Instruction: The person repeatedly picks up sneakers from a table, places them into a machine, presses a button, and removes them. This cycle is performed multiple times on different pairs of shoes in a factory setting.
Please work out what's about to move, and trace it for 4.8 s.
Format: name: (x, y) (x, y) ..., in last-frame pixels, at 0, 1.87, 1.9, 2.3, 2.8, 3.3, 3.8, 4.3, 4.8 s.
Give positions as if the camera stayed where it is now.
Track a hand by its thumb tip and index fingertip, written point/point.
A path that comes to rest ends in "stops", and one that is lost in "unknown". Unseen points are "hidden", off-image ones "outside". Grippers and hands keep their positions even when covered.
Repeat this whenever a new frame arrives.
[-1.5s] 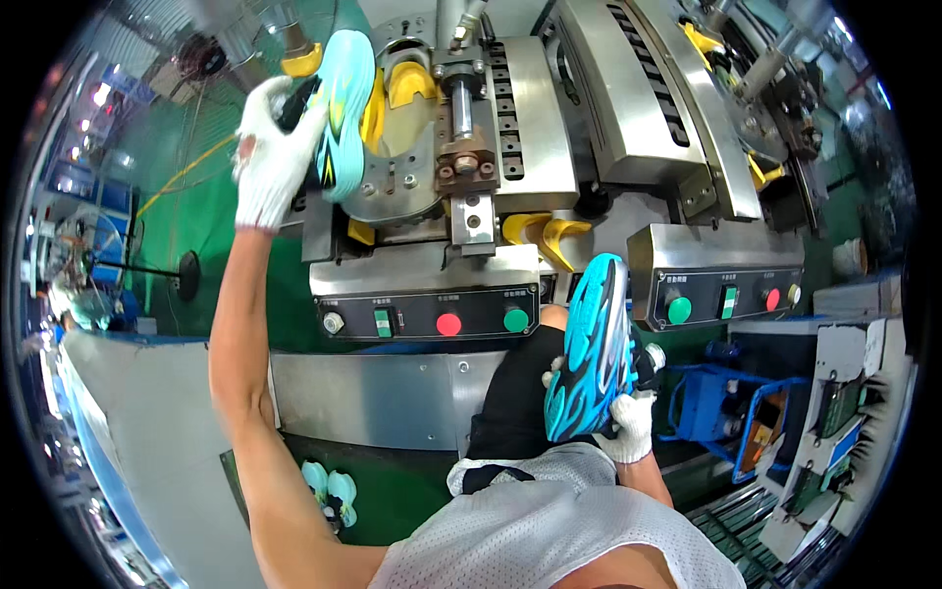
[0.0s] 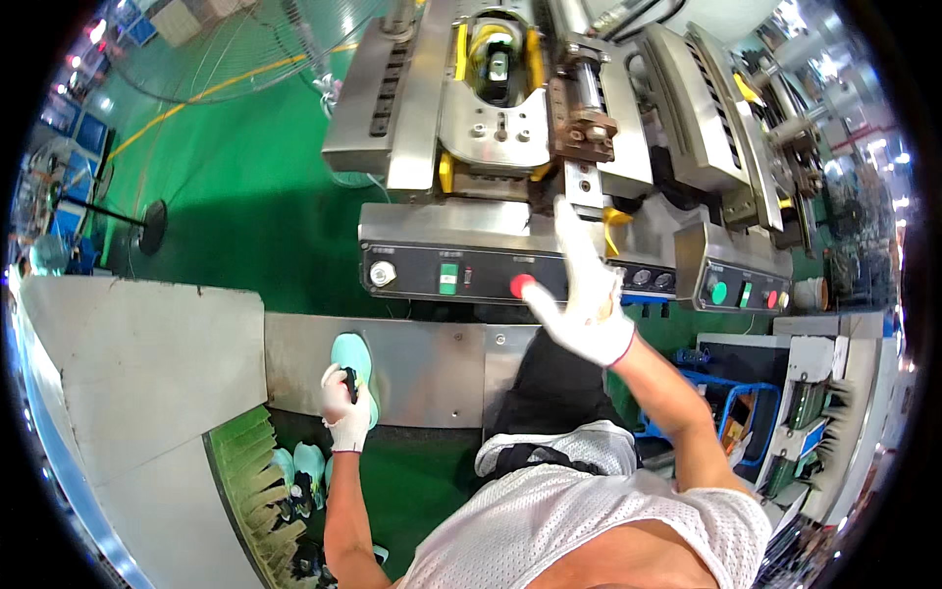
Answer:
mint green sneaker: hidden (428, 578) (428, 578) (371, 564) (387, 538) (448, 456) (737, 391) (730, 370) (720, 365)
mint green sneaker: hidden hidden hidden hidden hidden hidden (822, 216) (729, 145) (737, 143)
left hand: (360, 386)/(345, 374) (532, 390)/(527, 379) (513, 393)/(507, 383) (343, 547)/(333, 554) (379, 538)/(375, 539) (439, 436)/(427, 428) (728, 347)/(763, 310) (723, 138)/(711, 105) (747, 120)/(751, 103)
right hand: (529, 281)/(554, 209) (715, 380)/(717, 375) (700, 377)/(707, 369) (644, 351)/(650, 323) (659, 347)/(661, 320) (554, 430)/(549, 381) (678, 404)/(678, 371) (695, 402)/(684, 383) (691, 398)/(686, 382)

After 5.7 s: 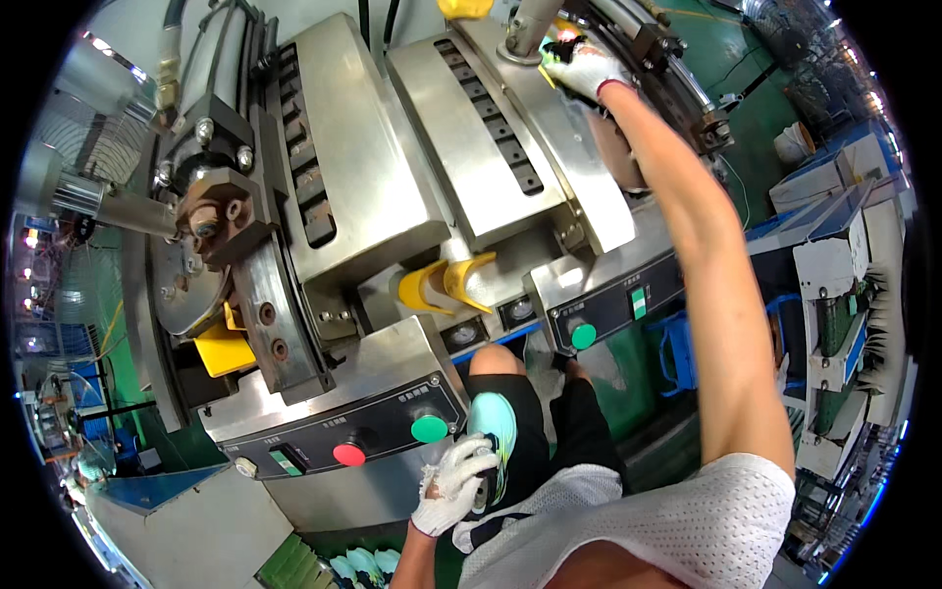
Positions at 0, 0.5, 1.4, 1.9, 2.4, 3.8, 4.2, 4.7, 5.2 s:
blue, white and black sneaker: hidden hidden hidden hidden hidden (245, 194) (237, 209) (268, 476) (322, 483)
mint green sneaker: (559, 56) (594, 81) hidden hidden hidden hidden hidden hidden hidden
mint green sneaker: (490, 440) (508, 456) (819, 445) hidden hidden hidden hidden hidden hidden
mint green sneaker: (389, 569) (389, 569) (389, 569) (389, 569) (389, 569) (551, 405) (548, 425) (425, 358) (270, 178)
left hand: (476, 476)/(496, 460) (488, 466)/(503, 450) (747, 528)/(778, 527) (544, 487)/(555, 473) (377, 573)/(357, 571) (256, 228)/(222, 204) (234, 178)/(204, 174) (274, 495)/(235, 487) (342, 495)/(312, 490)
right hand: (547, 63)/(569, 50) (546, 339)/(565, 264) (786, 454)/(796, 443) (830, 395)/(834, 395) (672, 380)/(681, 364) (588, 501)/(545, 425) (571, 487)/(553, 425) (445, 421)/(444, 356) (258, 170)/(266, 145)

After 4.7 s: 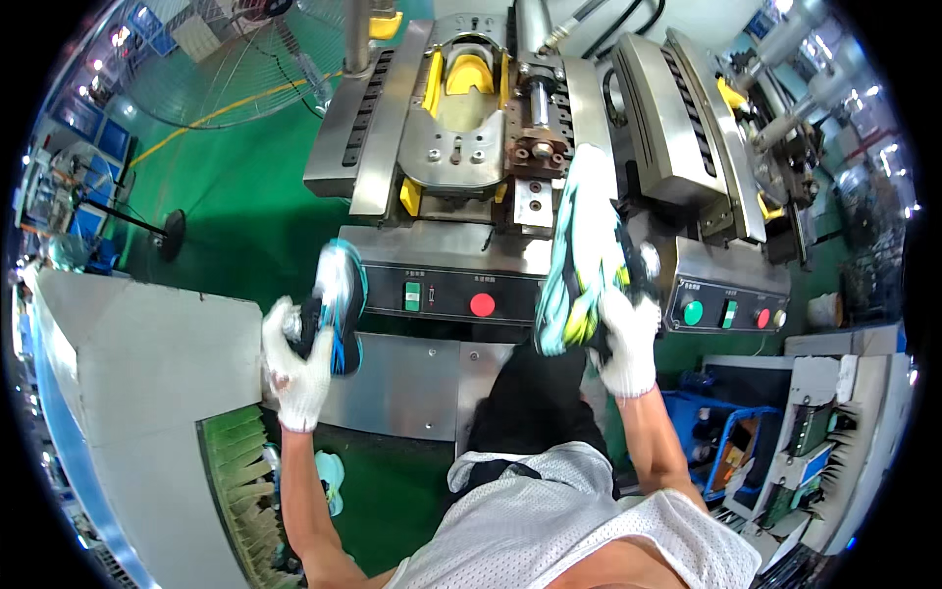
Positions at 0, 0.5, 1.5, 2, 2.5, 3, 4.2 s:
blue, white and black sneaker: (336, 306) (327, 370) (316, 370) (323, 384) stops
mint green sneaker: (586, 250) (478, 90) (455, 96) hidden hidden hidden hidden
mint green sneaker: hidden hidden hidden (343, 569) (352, 564) (382, 475) (676, 422)
left hand: (323, 331)/(286, 301) (340, 391)/(311, 372) (335, 393)/(295, 383) (339, 573)/(329, 581) (353, 575)/(353, 578) (380, 480)/(369, 476) (608, 392)/(628, 369)
right hand: (596, 289)/(602, 253) (472, 79)/(484, 67) (531, 343)/(535, 296) (534, 374)/(518, 339) (539, 377)/(511, 353) (468, 462)/(445, 432) (661, 446)/(648, 430)

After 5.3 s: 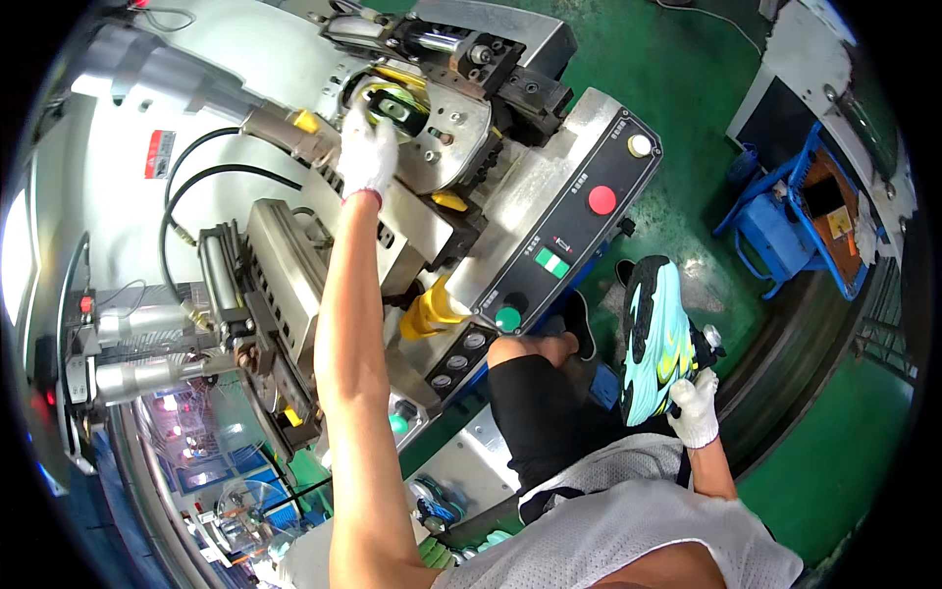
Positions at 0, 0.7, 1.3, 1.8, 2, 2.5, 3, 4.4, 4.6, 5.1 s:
mint green sneaker: (391, 102) (357, 113) (504, 426) (500, 424) (505, 424) (517, 430) (844, 325) hidden hidden hidden
mint green sneaker: (662, 340) (656, 289) (380, 102) (388, 112) (342, 158) hidden hidden hidden hidden hidden
mint green sneaker: hidden hidden hidden hidden hidden hidden hidden (515, 546) (512, 545) (459, 508)
left hand: (384, 121)/(360, 101) (316, 124)/(295, 111) (510, 456)/(518, 446) (508, 454)/(517, 442) (514, 453)/(522, 439) (522, 425)/(523, 418) (755, 501)/(784, 516) (530, 548)/(514, 551) (526, 541)/(513, 543) (449, 515)/(434, 486)
right hand: (663, 393)/(683, 385) (673, 333)/(689, 337) (384, 98)/(411, 64) (399, 111)/(411, 86) (397, 224)/(383, 170) (551, 399)/(552, 325) (782, 400)/(837, 374) (608, 350)/(599, 316) (549, 405)/(534, 379) (461, 467)/(457, 479)

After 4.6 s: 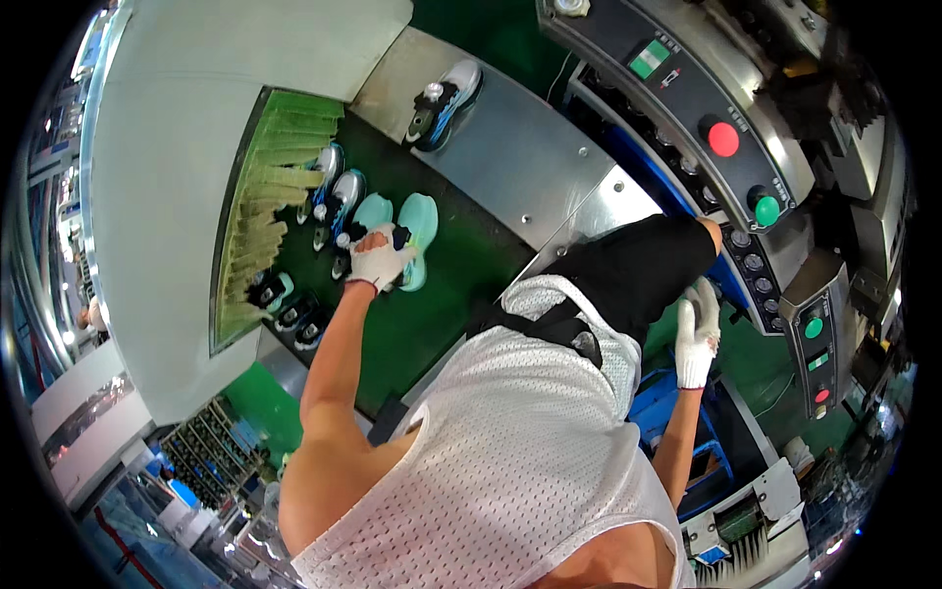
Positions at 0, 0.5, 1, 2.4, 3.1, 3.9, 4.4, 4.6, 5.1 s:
mint green sneaker: hidden outside outside (484, 122) (483, 120) (581, 202) (744, 512) (741, 535) hidden
mint green sneaker: (409, 243) (639, 267) (774, 303) outside (769, 2) (835, 46) hidden hidden hidden
left hand: (413, 251)/(392, 229) (581, 221)/(610, 177) (752, 7)/outside (484, 155)/(475, 119) (487, 154)/(483, 122) (563, 192)/(565, 164) (703, 512)/(735, 517) (666, 491)/(694, 504) (666, 359)/(683, 342)
right hand: (685, 301)/(702, 278) (667, 239)/(632, 220) (754, 366)/(757, 282) outside outside (646, 280)/(711, 243) (731, 476)/(731, 502) (746, 522)/(733, 531) (734, 518)/(727, 520)

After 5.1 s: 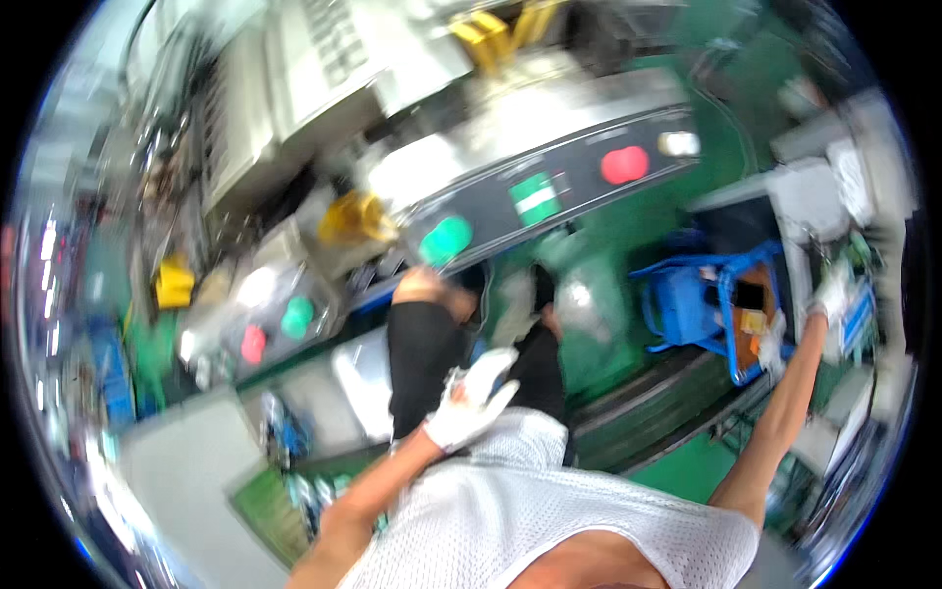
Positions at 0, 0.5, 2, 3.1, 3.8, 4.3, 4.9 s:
mint green sneaker: hidden hidden hidden (459, 3) (405, 356) (402, 350) (413, 353)
blue, white and black sneaker: hidden (357, 579) (265, 478) (600, 281) outside outside hidden
left hand: (512, 388)/(509, 359) (351, 441)/(343, 434) (321, 446)/(304, 439) outside (402, 383)/(420, 373) (396, 387)/(411, 373) (415, 364)/(420, 351)
right hand: (835, 259)/(835, 266) (480, 327)/(480, 287) (352, 446)/(323, 413) (626, 322)/(590, 297) outside (441, 8)/outside (456, 294)/(482, 226)

